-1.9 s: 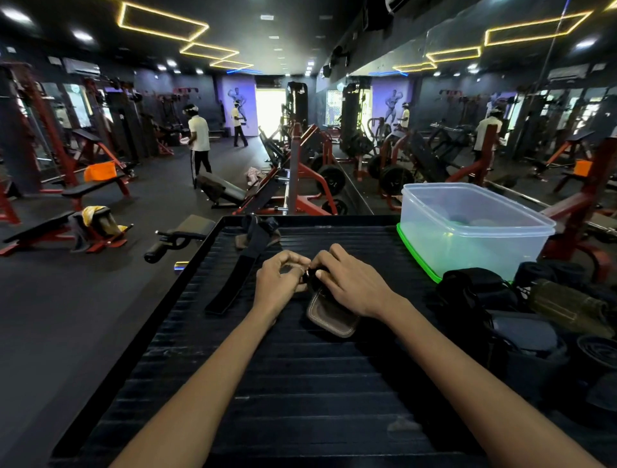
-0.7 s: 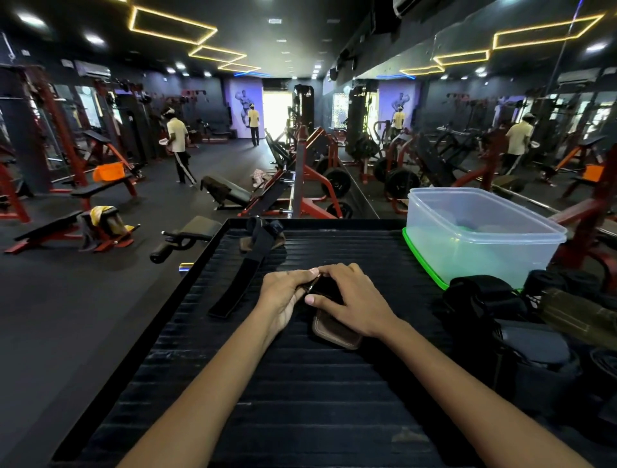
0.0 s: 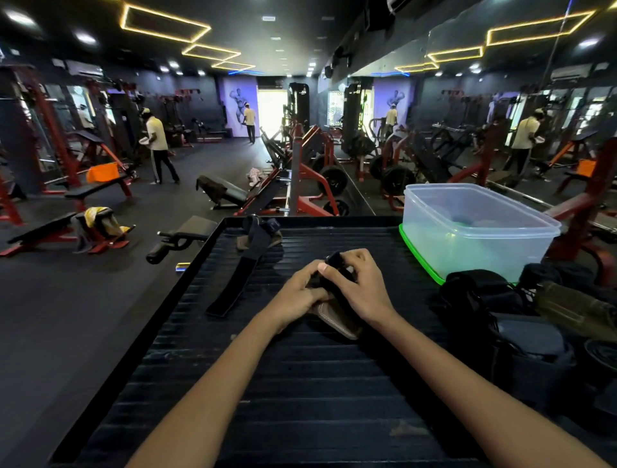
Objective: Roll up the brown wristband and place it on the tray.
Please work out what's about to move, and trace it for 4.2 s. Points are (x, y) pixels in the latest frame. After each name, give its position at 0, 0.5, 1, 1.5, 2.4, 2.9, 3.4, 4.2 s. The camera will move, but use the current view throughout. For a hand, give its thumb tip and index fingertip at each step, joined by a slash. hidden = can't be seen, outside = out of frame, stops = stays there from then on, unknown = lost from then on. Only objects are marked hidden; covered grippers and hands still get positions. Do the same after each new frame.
brown wristband with black strap: (335, 305) (322, 292) (287, 274) (306, 251) (323, 268) (324, 275) (324, 280) (382, 273)
left hand: (329, 292)/(341, 267) (301, 288)/(314, 265) (270, 275)/(273, 249) (292, 269)/(286, 232) (328, 288)/(330, 276) (322, 272)/(327, 267) (329, 275)/(318, 263) (267, 284)/(254, 271)
right hand: (320, 267)/(323, 269) (366, 225)/(363, 227) (376, 237)/(371, 233) (363, 265)/(363, 257) (344, 265)/(342, 252) (345, 266)/(345, 254) (339, 271)/(335, 271) (405, 260)/(417, 266)

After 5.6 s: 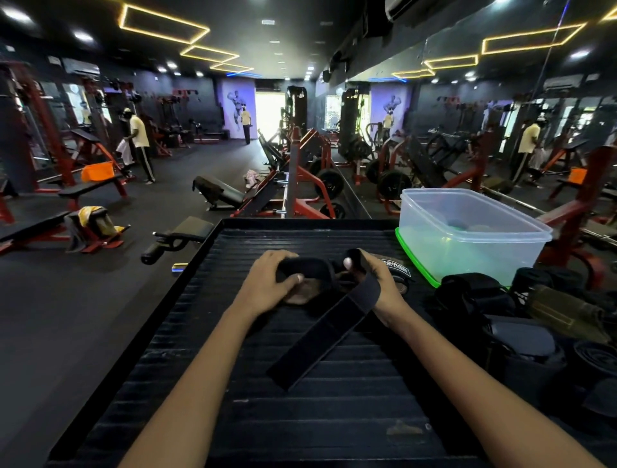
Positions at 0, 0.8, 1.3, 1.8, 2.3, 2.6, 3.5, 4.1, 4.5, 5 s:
brown wristband with black strap: (316, 282) (318, 282) (329, 290) (340, 281) (341, 273) (336, 269) (342, 265) (331, 288) (328, 289) (323, 290)
left hand: (300, 276)/(297, 250) (298, 250)/(294, 244) (317, 268)/(309, 263) (320, 301)/(312, 266) (325, 272)/(319, 270) (321, 274)/(308, 265) (272, 254)/(278, 225) (300, 250)/(295, 259) (314, 276)/(313, 285) (286, 280)/(304, 274)
right hand: (339, 262)/(335, 271) (373, 242)/(362, 246) (339, 258)/(348, 248) (351, 256)/(364, 243) (352, 271)/(344, 257) (354, 261)/(335, 260) (357, 261)/(375, 256) (351, 279)/(360, 273) (347, 262)/(354, 275) (348, 275)/(351, 282)

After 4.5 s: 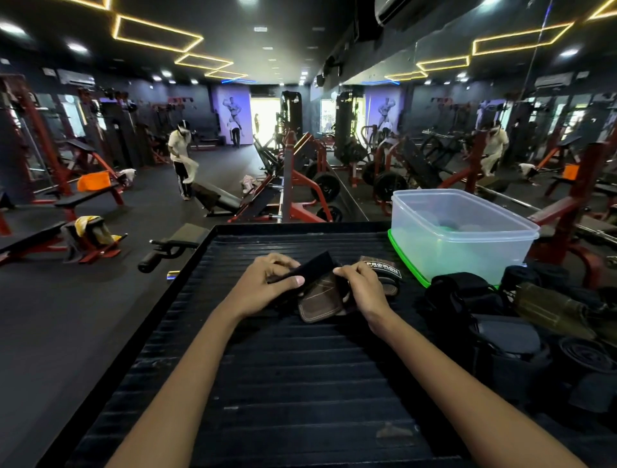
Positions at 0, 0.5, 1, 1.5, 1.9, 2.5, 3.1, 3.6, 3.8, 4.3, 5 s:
brown wristband with black strap: (317, 292) (312, 293) (312, 294) (308, 294) (305, 293) (298, 294) (279, 286) (265, 277) (273, 277) (295, 277) (291, 278)
left hand: (303, 280)/(302, 289) (276, 285)/(294, 278) (304, 279)/(301, 294) (300, 282)/(288, 302) (308, 283)/(301, 296) (291, 262)/(288, 241) (275, 278)/(262, 276) (257, 270)/(242, 265) (262, 268)/(263, 267) (293, 286)/(286, 277) (283, 279)/(273, 277)
right hand: (336, 265)/(344, 277) (338, 278)/(341, 285) (332, 289)/(337, 284) (334, 280)/(332, 283) (325, 281)/(329, 274) (340, 263)/(339, 261) (398, 228)/(397, 227) (344, 245)/(337, 246) (334, 259)/(324, 253) (332, 265)/(326, 257) (329, 268)/(324, 258)

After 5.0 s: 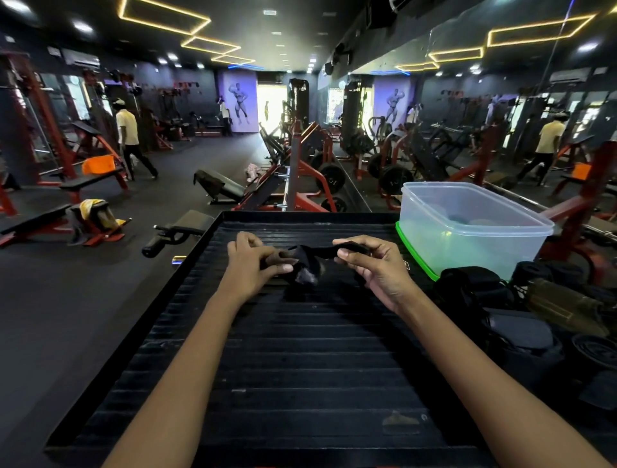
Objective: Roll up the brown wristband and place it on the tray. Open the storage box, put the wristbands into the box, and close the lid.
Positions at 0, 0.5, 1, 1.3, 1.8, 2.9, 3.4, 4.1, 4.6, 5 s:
brown wristband with black strap: (391, 266) (391, 266) (391, 266) (391, 266) (375, 262) (362, 275) (357, 280) (236, 292) (238, 299) (247, 297)
brown wristband with black strap: (300, 265) (307, 267) (303, 267) (322, 258) (310, 272) (296, 277) (298, 277) (190, 292) (195, 300) (180, 303)
left hand: (292, 267)/(281, 264) (304, 243)/(288, 268) (298, 239)/(303, 253) (302, 237)/(285, 237) (314, 269)/(301, 257) (321, 289)/(291, 264) (306, 266)/(294, 255) (187, 269)/(185, 281) (180, 283)/(183, 267) (240, 264)/(237, 243)
right hand: (339, 257)/(335, 246) (320, 269)/(318, 254) (318, 284)/(316, 244) (326, 260)/(330, 255) (351, 254)/(364, 245) (338, 293)/(370, 248) (333, 276)/(360, 264) (214, 272)/(264, 262) (224, 278)/(264, 273) (281, 244)/(312, 242)

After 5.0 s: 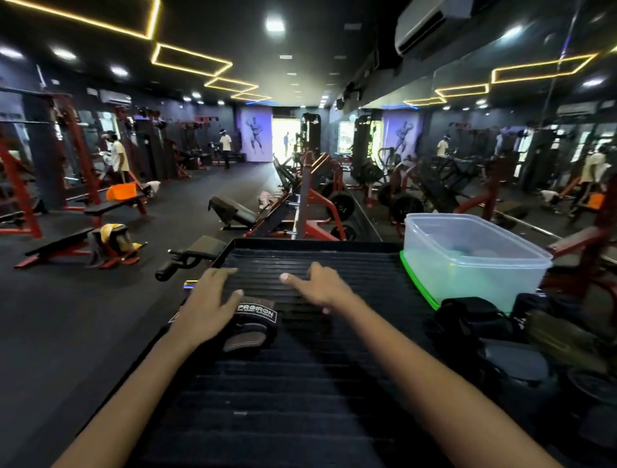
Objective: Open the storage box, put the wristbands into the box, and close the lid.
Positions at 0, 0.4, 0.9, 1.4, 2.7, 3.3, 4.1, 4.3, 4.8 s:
clear plastic storage box: (472, 261) (472, 261) (473, 256) (450, 242) (354, 320) stops
green plastic lid: (455, 280) (455, 280) (455, 280) (455, 280) (455, 280) (456, 278) (457, 279) (465, 268) (413, 211)
left hand: (248, 289)/(246, 270) (410, 262)/(399, 257) (455, 253)/(439, 256) (408, 236)/(413, 239) (299, 292)/(285, 280) (419, 243)/(426, 243) (420, 270)/(410, 264) (416, 262)/(413, 257) (362, 205)/(347, 202)
right hand: (287, 271)/(317, 269) (482, 236)/(508, 232) (532, 256)/(533, 267) (505, 227)/(514, 236) (445, 274)/(459, 283) (496, 282)/(509, 275) (517, 287)/(518, 279) (522, 277)/(518, 273) (469, 222)/(471, 218)

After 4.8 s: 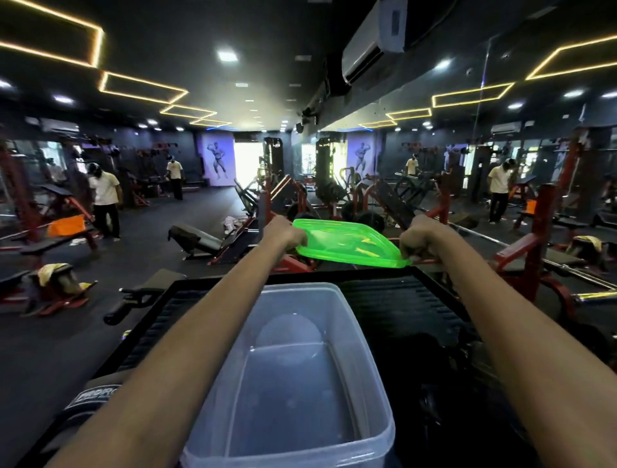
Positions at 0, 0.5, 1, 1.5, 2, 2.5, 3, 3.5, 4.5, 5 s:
green plastic lid: (349, 243) (154, 275) (149, 326) (175, 324) (182, 329) stops
rolled black wrist wrap: (449, 423) (449, 423) (449, 423) (449, 423) (449, 423) (449, 423) (449, 423) (456, 426) (459, 375) (260, 290)
rolled black wrist wrap: (424, 362) (424, 362) (424, 362) (424, 362) (424, 362) (424, 362) (424, 362) (420, 349) (450, 336) (366, 263)
left hand: (297, 240)/(283, 237) (76, 282)/(84, 278) (85, 339)/(94, 330) (112, 334)/(119, 332) (160, 304)/(164, 295) (329, 321)/(336, 307) (465, 388)/(440, 348) outside/(440, 390) (520, 453)/(431, 346) (265, 266)/(265, 279)
right hand: (402, 251)/(403, 248) (225, 278)/(224, 269) (199, 323)/(198, 322) (206, 324)/(209, 311) (197, 297)/(207, 289) (377, 320)/(374, 314) (434, 349)/(433, 337) (430, 372)/(402, 328) (406, 342)/(396, 315) (354, 281)/(357, 245)

